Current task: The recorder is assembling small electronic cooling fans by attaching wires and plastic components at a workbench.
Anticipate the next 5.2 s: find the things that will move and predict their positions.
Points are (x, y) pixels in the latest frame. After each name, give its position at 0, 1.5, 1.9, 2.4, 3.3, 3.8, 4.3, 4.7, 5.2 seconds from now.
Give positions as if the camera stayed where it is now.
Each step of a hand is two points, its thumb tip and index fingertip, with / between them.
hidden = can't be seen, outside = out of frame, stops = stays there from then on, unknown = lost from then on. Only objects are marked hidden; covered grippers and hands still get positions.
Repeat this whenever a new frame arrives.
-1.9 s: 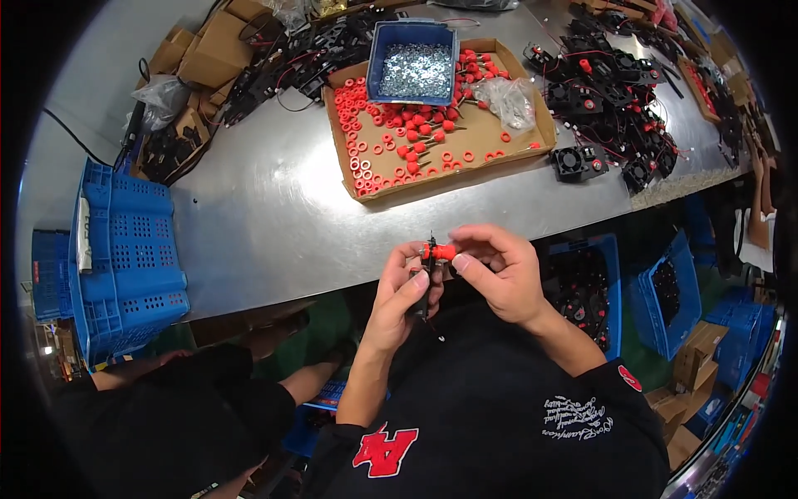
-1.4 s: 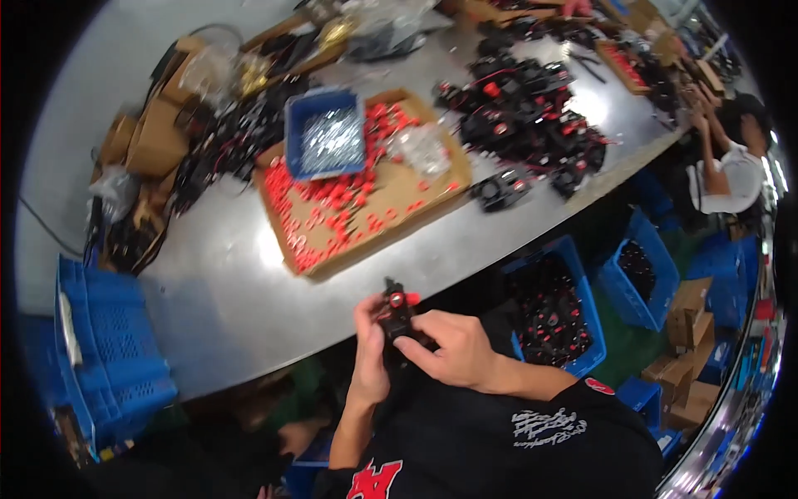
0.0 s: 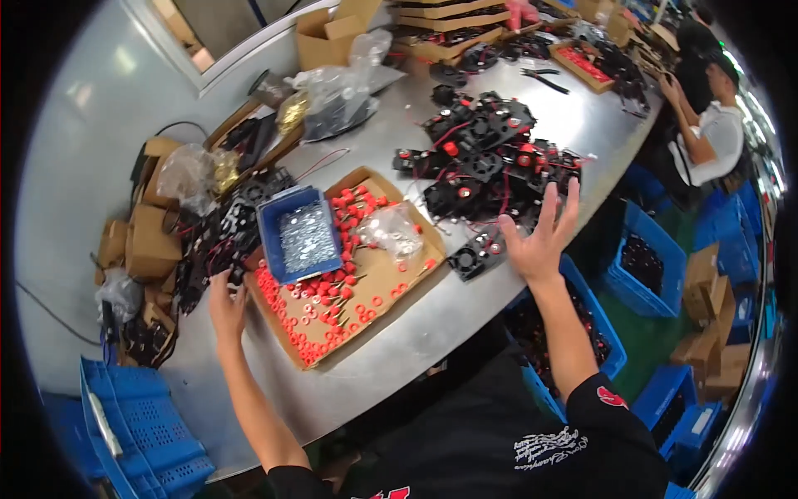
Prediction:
black cooling fan with bracket and red wire: (224, 264) (375, 399) (344, 416) (352, 412) (321, 426) (324, 420) (331, 416) (344, 410) (355, 409)
screw with red knob: hidden hidden hidden hidden hidden (352, 401) (364, 393) (365, 399) (369, 401)
red plastic ring: hidden hidden hidden hidden (340, 418) (343, 411) (350, 408) (364, 402) (369, 401)
left hand: (240, 284)/(231, 267) (330, 410)/(298, 401) (369, 416)/(355, 401) (368, 415)/(363, 398) (341, 423)/(330, 407) (345, 417)/(332, 401) (353, 412)/(340, 399) (363, 406)/(356, 392) (362, 403)/(369, 393)
right hand: (506, 215)/(553, 182) (377, 416)/(377, 390) (357, 387)/(357, 383) (356, 270)/(370, 259) (320, 301)/(317, 296) (352, 402)/(342, 392) (371, 394)/(356, 383) (373, 407)/(358, 395) (377, 402)/(363, 391)

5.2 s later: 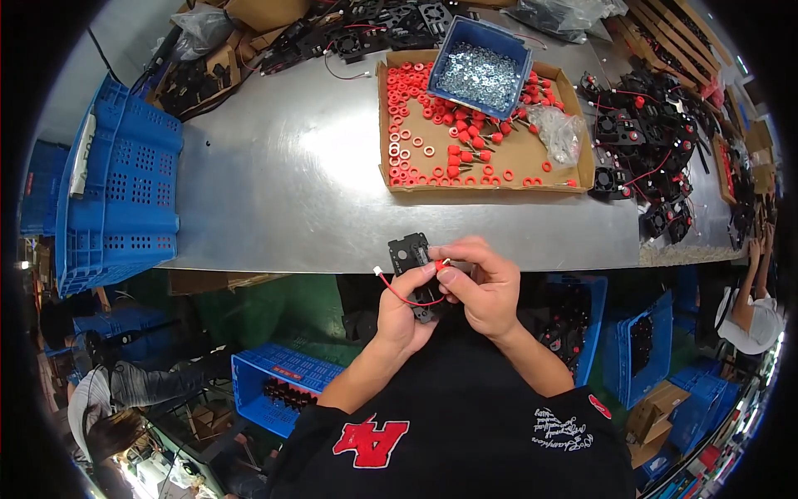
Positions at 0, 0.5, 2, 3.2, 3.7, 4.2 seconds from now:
black cooling fan with bracket and red wire: (413, 264) (417, 264) (445, 247) (455, 242) stops
screw with red knob: (443, 264) hidden (450, 244) hidden hidden hidden
left hand: (427, 262)/(440, 257) (412, 260)/(433, 240) (456, 255)/(436, 234) (461, 257)/(438, 240) stops
right hand: (449, 271)/(445, 249) (455, 247)/(443, 228) (468, 256)/(476, 218) (567, 135)/(570, 133) (474, 255)/(472, 242) (475, 263)/(469, 248)

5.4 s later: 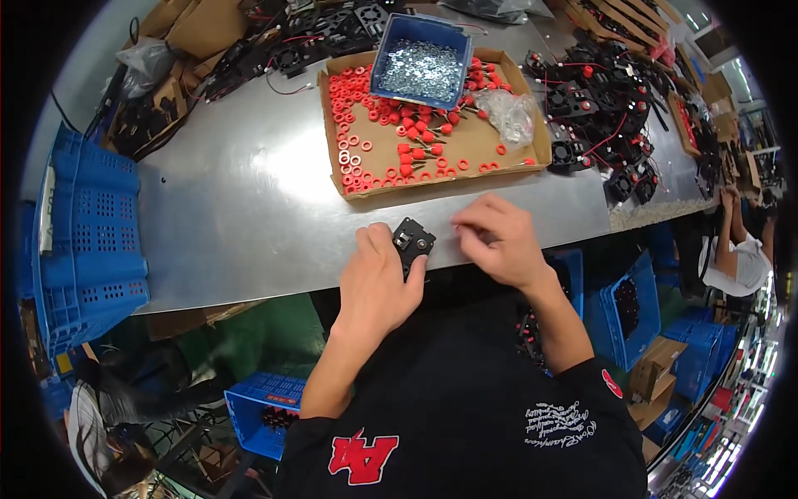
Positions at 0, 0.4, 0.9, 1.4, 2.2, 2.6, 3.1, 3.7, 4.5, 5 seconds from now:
small metal washer: hidden hidden hidden (473, 204) (479, 207) (425, 240) stops
right hand: (469, 229)/(462, 221) (430, 255)/(423, 241) (489, 204)/(488, 195) (430, 243)/(427, 237) (485, 205)/(492, 201) (433, 244)/(438, 244) (437, 245)/(432, 232) (442, 77)/(439, 82) (442, 85)/(435, 85) (429, 92)/(425, 84)

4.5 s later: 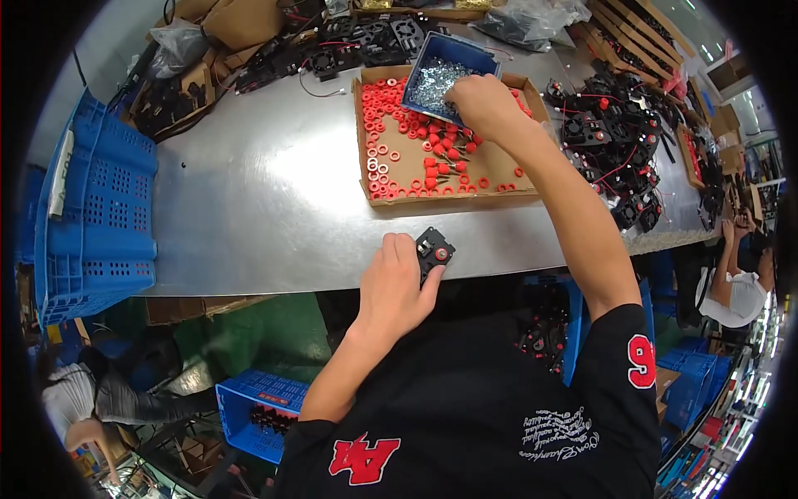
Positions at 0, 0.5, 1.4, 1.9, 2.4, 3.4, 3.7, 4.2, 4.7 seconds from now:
black cooling fan with bracket and red wire: (433, 252) (432, 251) (434, 248) (434, 247) (435, 247) (437, 250) (437, 249) (431, 259) (454, 274)
red plastic washer: (441, 253) (440, 253) hidden hidden (443, 252) (445, 253) (444, 251) (451, 259) (458, 266)
small metal nut: hidden (443, 105) (438, 249) (439, 250) (445, 252) (445, 253) (444, 251) (451, 259) (458, 266)
left hand: (439, 268)/(413, 251) (439, 269)/(413, 251) (438, 272)/(416, 252) (440, 271)/(416, 251) (441, 270)/(416, 251) (441, 269)/(414, 252) (441, 268)/(415, 248) (437, 273)/(423, 248) (436, 288)/(439, 260)
right hand: (466, 104)/(458, 103) (457, 109)/(454, 101) (459, 264)/(446, 249) (459, 266)/(451, 250) (455, 256)/(451, 246) (481, 266)/(465, 248) (483, 267)/(469, 247) (471, 280)/(474, 250) (451, 307)/(469, 248)

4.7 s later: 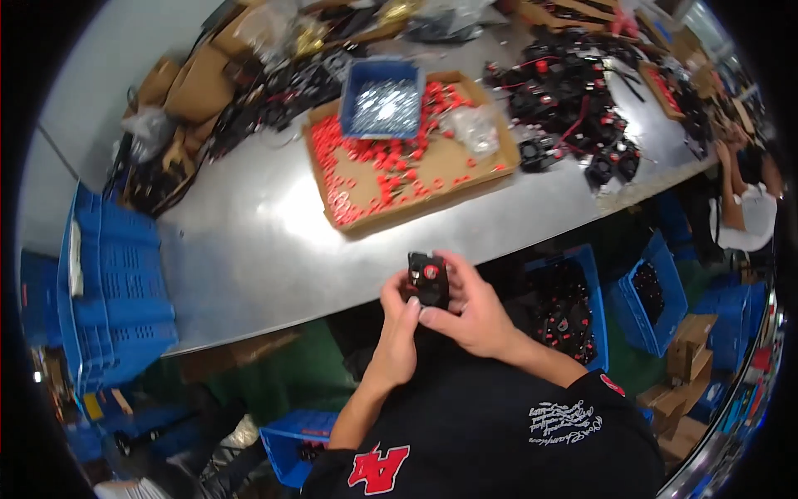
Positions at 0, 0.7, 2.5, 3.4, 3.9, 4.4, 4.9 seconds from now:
black cooling fan with bracket and red wire: (428, 279) (584, 89) hidden hidden hidden hidden hidden
black cooling fan with bracket and red wire: hidden hidden (389, 257) (393, 242) (395, 271) (394, 254) (357, 276)
left hand: (410, 296)/(414, 269) (331, 238)/(330, 239) (418, 270)/(406, 240) (413, 279)/(415, 256) (327, 236)/(301, 239) (420, 295)/(416, 276) (388, 285)/(365, 254)
right hand: (430, 311)/(439, 251) (569, 107)/(604, 87) (452, 248)/(442, 235) (417, 289)/(418, 279) (416, 293)/(420, 292) (416, 296)/(417, 285) (402, 259)/(401, 250)

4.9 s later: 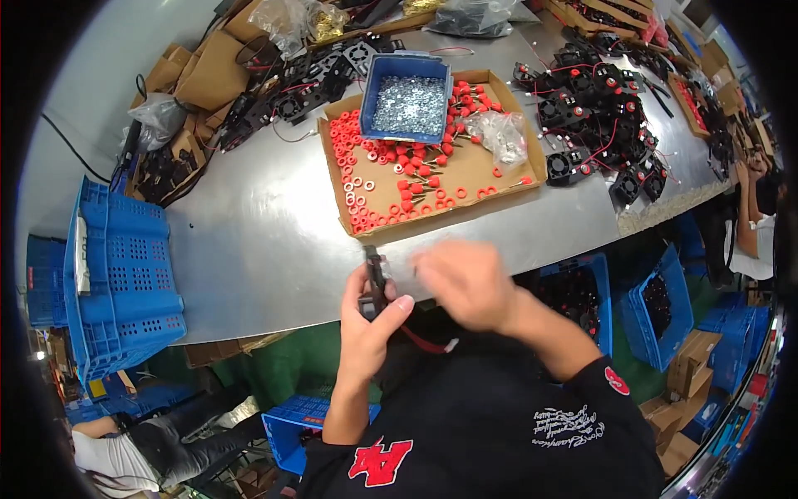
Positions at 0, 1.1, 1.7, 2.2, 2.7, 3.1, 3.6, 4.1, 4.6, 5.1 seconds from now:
black cooling fan with bracket and red wire: (374, 284) (401, 279) (386, 294) (380, 305) (374, 309) (371, 307) (402, 317) (358, 290) (367, 293) (384, 288)
screw with red knob: hidden (438, 271) hidden hidden hidden hidden hidden (410, 279) (400, 288) (419, 289)
red plastic ring: hidden hidden hidden hidden hidden (365, 193) (416, 286) (389, 287) (396, 289) (412, 289)
left hand: (407, 297)/(383, 261) (416, 294)/(417, 267) (410, 295)/(403, 280) (404, 308)/(395, 292) (398, 308)/(390, 295) (391, 312)/(384, 293) (396, 319)/(390, 286) (386, 292)/(377, 270) (393, 296)/(387, 276) (401, 294)/(407, 277)
right hand: (423, 272)/(423, 263) (445, 276)/(443, 259) (402, 195)/(400, 185) (367, 197)/(366, 191) (372, 216)/(373, 209) (372, 198)/(378, 193) (410, 292)/(406, 282) (420, 283)/(416, 264) (409, 299)/(407, 280) (421, 296)/(417, 277)

